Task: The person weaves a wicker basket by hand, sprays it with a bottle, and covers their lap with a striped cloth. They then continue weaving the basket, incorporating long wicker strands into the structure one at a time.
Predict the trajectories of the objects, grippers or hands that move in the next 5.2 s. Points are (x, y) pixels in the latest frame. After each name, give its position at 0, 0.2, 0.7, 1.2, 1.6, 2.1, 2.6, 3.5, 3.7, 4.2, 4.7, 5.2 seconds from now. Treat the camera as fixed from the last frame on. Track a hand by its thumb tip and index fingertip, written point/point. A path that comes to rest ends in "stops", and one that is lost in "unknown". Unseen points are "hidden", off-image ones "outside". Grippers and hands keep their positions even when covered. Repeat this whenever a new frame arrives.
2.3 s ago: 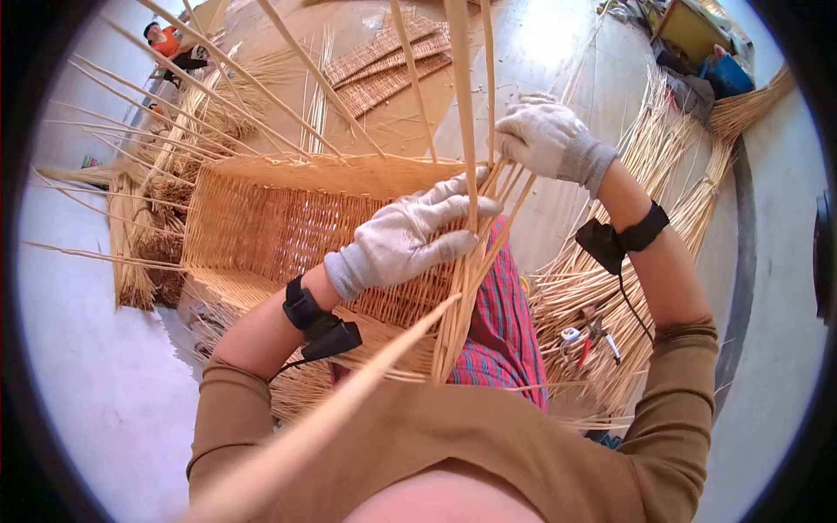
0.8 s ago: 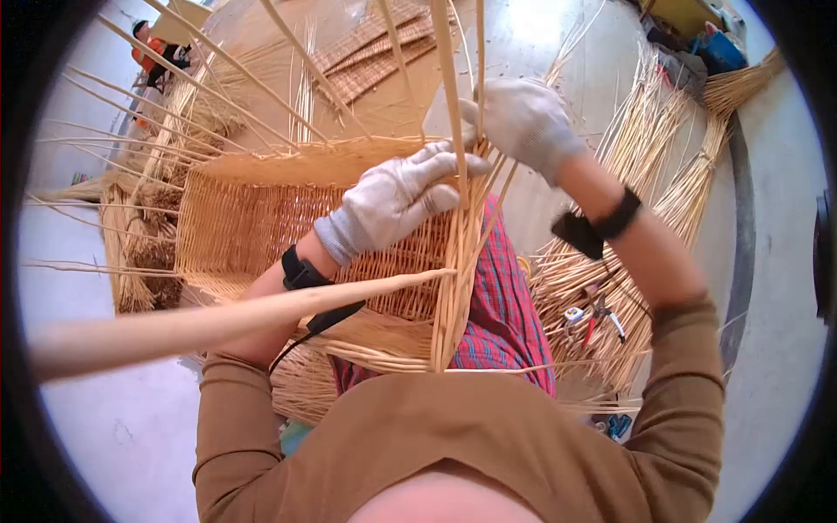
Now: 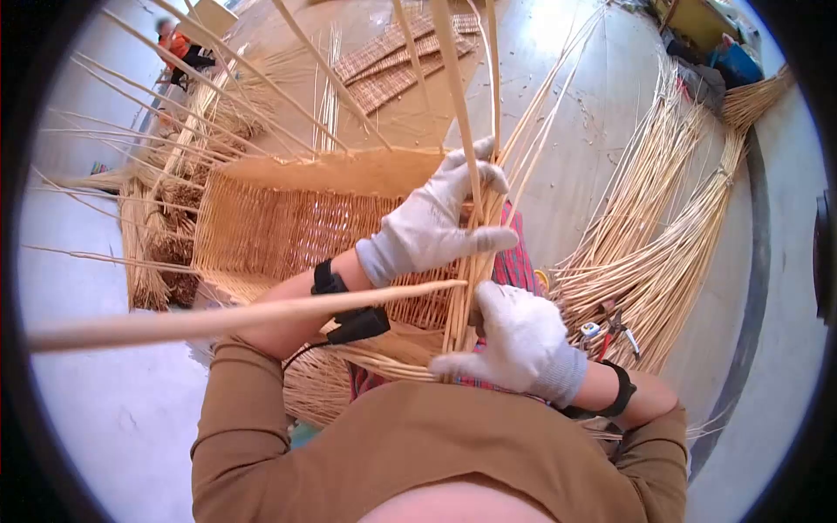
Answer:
rectangular wicker basket: (347, 251) (346, 259) (338, 249) (321, 258) (318, 259) (337, 260) (332, 250) (343, 216) (342, 214) (320, 215) (322, 222) (319, 215)
left hand: (510, 248)/(499, 189) (506, 254)/(500, 194) (501, 234)/(500, 181) (461, 220)/(489, 176) (481, 241)/(492, 170) (473, 229)/(470, 165) (422, 383)/(395, 330) (487, 357)/(446, 308) (480, 347)/(441, 305) (481, 341)/(449, 303) (479, 343)/(442, 317) (480, 344)/(445, 319)
right hand: (439, 358)/(485, 315) (432, 350)/(473, 317) (559, 233)/(520, 206) (431, 185)/(473, 131) (485, 63)/(483, 32) (477, 127)/(468, 131) (472, 108)/(461, 113) (488, 96)/(482, 109) (489, 100)/(481, 112) (494, 96)/(491, 106) (498, 99)/(501, 109) (498, 97)/(502, 107)

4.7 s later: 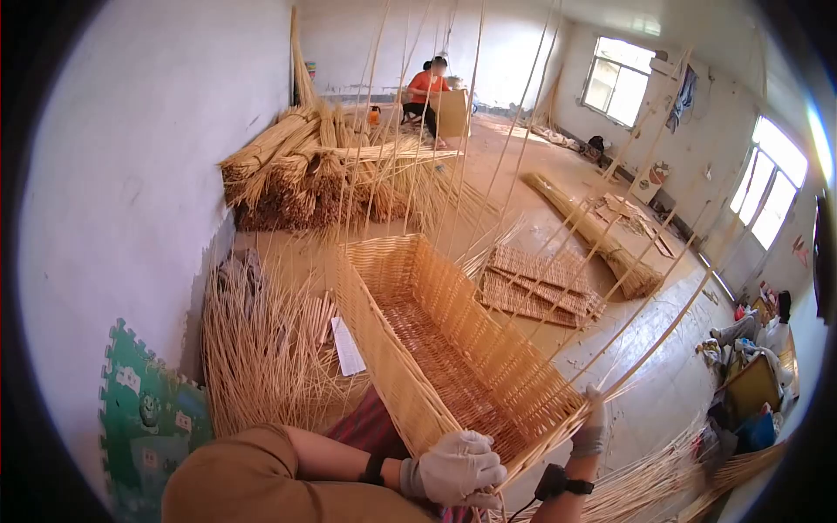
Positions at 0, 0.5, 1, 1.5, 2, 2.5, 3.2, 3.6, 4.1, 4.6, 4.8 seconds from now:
rectangular wicker basket: (449, 360) (450, 353) (460, 352) (468, 350) (518, 369) (518, 382) (485, 376) (498, 399) (512, 385) (485, 404) (493, 394)
left hand: (499, 502)/(493, 476) (500, 503)/(493, 478) (512, 500)/(508, 474) (522, 488)/(508, 477) (534, 402)/(535, 381) (461, 388)/(473, 326) (340, 322)/(334, 317) (365, 410)/(373, 381) (499, 384)/(495, 380) (437, 464)/(449, 436) (456, 454)/(473, 430)
right hand: (590, 389)/(585, 395) (590, 388)/(586, 394) (586, 386)/(579, 386) (596, 396)/(588, 401) (608, 406)/(589, 398) (597, 378)/(583, 377) (562, 348)/(552, 352) (565, 414)/(555, 416) (565, 411)/(555, 414) (516, 463)/(507, 470) (523, 452)/(514, 459)

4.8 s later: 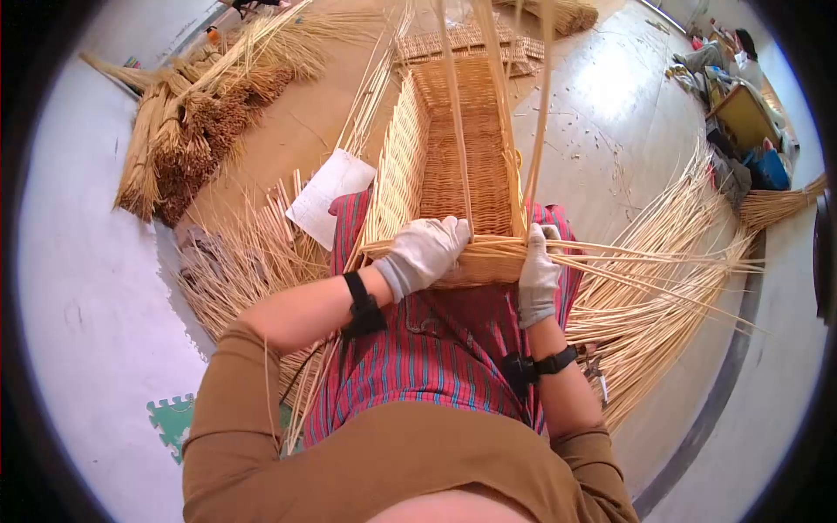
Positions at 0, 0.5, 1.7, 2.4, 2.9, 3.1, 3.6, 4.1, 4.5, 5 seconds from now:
rectangular wicker basket: (455, 170) (452, 166) (455, 165) (457, 167) (453, 166) (449, 167) (444, 165) (457, 163) (469, 164) (476, 160)
left hand: (461, 262)/(462, 224) (506, 218)/(514, 180) (389, 255)/(401, 229) (379, 250)/(401, 237) (370, 234)/(403, 233) (377, 238)/(395, 235) (381, 244)/(387, 240) (473, 179)/(481, 174) (530, 244)/(544, 227) (498, 256)/(532, 228)
right hand: (533, 223)/(528, 236) (542, 227)/(537, 241) (551, 227)/(548, 238) (554, 227)/(554, 242) (552, 224)/(550, 235) (558, 228)/(556, 225) (550, 226)/(547, 214) (550, 230)/(543, 231) (551, 224)/(544, 235) (561, 269)/(567, 256)

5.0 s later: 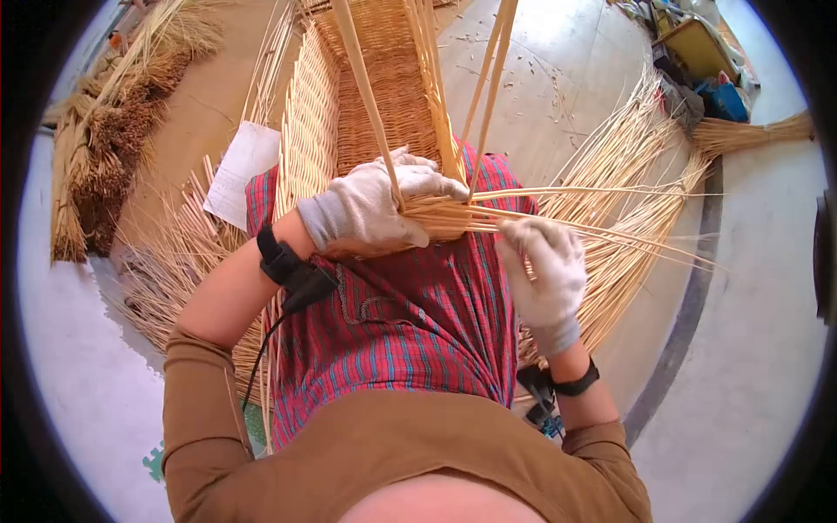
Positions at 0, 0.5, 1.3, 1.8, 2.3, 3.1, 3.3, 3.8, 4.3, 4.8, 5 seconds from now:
rectangular wicker basket: (377, 118) (351, 123) (345, 126) (338, 133) (339, 131) (340, 117) (339, 111) (336, 120) (324, 119) (341, 112) (357, 103)
left hand: (423, 235)/(461, 194) (422, 238)/(450, 201) (446, 211)/(442, 195) (444, 208)/(439, 195) (436, 208)/(438, 191) (432, 209)/(453, 163) (436, 217)/(453, 172) (397, 245)/(449, 173) (400, 226)/(419, 198) (404, 236)/(441, 196) (406, 231)/(449, 192)
right hand: (505, 245)/(511, 229) (516, 229)/(524, 218) (557, 225)/(567, 217) (513, 193)/(550, 180) (467, 152)/(469, 159) (465, 42)/(445, 25) (495, 90)/(498, 81) (439, 91)/(398, 86) (524, 145)/(545, 155) (527, 197)/(534, 194) (528, 171)/(538, 175)

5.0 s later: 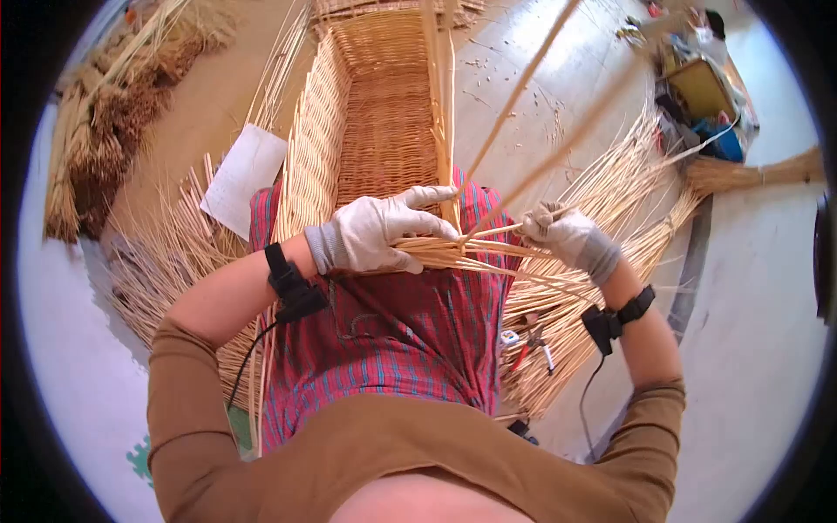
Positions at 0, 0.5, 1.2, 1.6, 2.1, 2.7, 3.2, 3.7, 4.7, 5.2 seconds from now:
rectangular wicker basket: (377, 141) (405, 129) (412, 145) (400, 154) (395, 160) (383, 161) (392, 181) (380, 181) (364, 184) (367, 176)
left hand: (412, 270)/(456, 239) (430, 270)/(452, 248) (430, 259)/(447, 255) (426, 255)/(440, 249) (424, 256)/(437, 249) (419, 268)/(427, 262) (414, 288)/(423, 281) (419, 291)/(430, 278) (412, 314)/(416, 300) (418, 312)/(440, 277)
right hand: (528, 220)/(536, 223) (426, 203)/(383, 150) (462, 97)/(464, 79) (490, 151)/(494, 151) (493, 173)/(495, 159) (433, 238)/(448, 231) (451, 220)/(455, 222) (442, 177)/(445, 187) (432, 240)/(434, 251) (447, 194)/(443, 164)

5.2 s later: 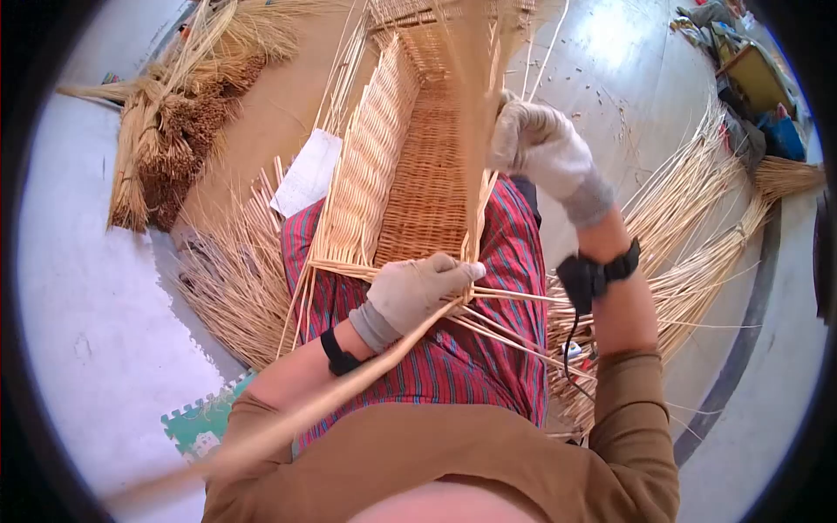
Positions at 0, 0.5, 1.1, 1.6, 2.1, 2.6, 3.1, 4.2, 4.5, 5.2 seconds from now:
rectangular wicker basket: (408, 163) (420, 163) (418, 168) (424, 187) (418, 199) (414, 200) (403, 191) (410, 188) (412, 193) (427, 177)
left hand: (458, 303)/(482, 268) (445, 303)/(464, 281) (436, 294)/(451, 286) (447, 313)/(456, 304) (444, 315)/(452, 314) (440, 314)/(447, 312) (466, 256)/(460, 248) (471, 250)/(471, 215) (471, 256)/(469, 218) (470, 259)/(475, 217)
right hand: (475, 172)/(467, 140) (484, 250)/(475, 195) (470, 250)/(481, 197) (475, 248)/(483, 249) (457, 290)/(476, 278) (457, 285)/(464, 294) (485, 231)/(490, 225) (497, 366)/(504, 360) (520, 271)/(531, 259) (514, 156)/(508, 135)

